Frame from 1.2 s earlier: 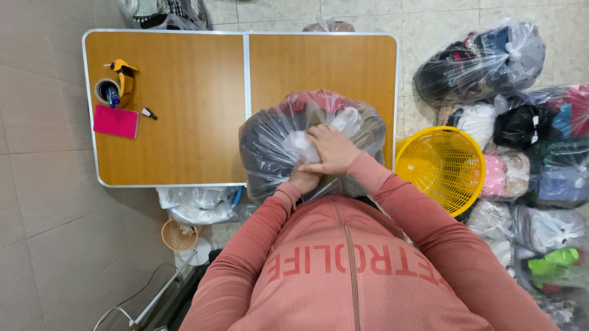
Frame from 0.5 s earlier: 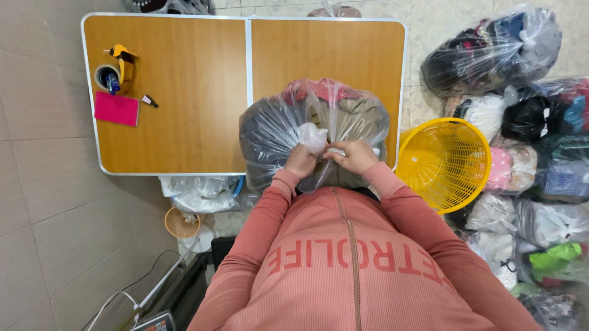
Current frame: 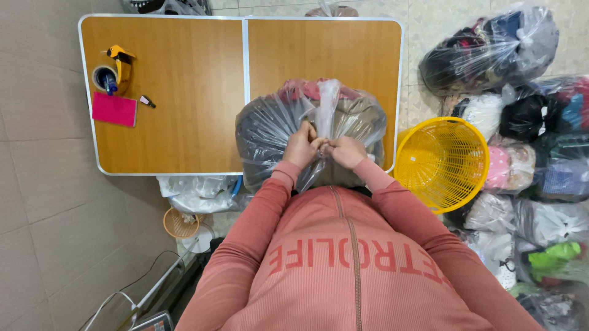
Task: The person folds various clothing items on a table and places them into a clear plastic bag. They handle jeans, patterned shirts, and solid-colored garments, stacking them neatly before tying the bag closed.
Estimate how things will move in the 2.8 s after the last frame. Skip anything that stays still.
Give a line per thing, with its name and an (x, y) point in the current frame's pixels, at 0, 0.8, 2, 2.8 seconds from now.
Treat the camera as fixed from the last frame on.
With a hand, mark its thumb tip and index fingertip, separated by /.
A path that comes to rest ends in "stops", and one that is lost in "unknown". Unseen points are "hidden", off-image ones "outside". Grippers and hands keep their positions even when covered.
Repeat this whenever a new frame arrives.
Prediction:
left hand: (324, 139)/(311, 133) (314, 158)/(323, 148) (311, 143)/(316, 136) (300, 182)/(302, 175)
right hand: (324, 149)/(327, 147) (320, 161)/(322, 147) (329, 126)/(329, 137) (314, 105)/(320, 104)

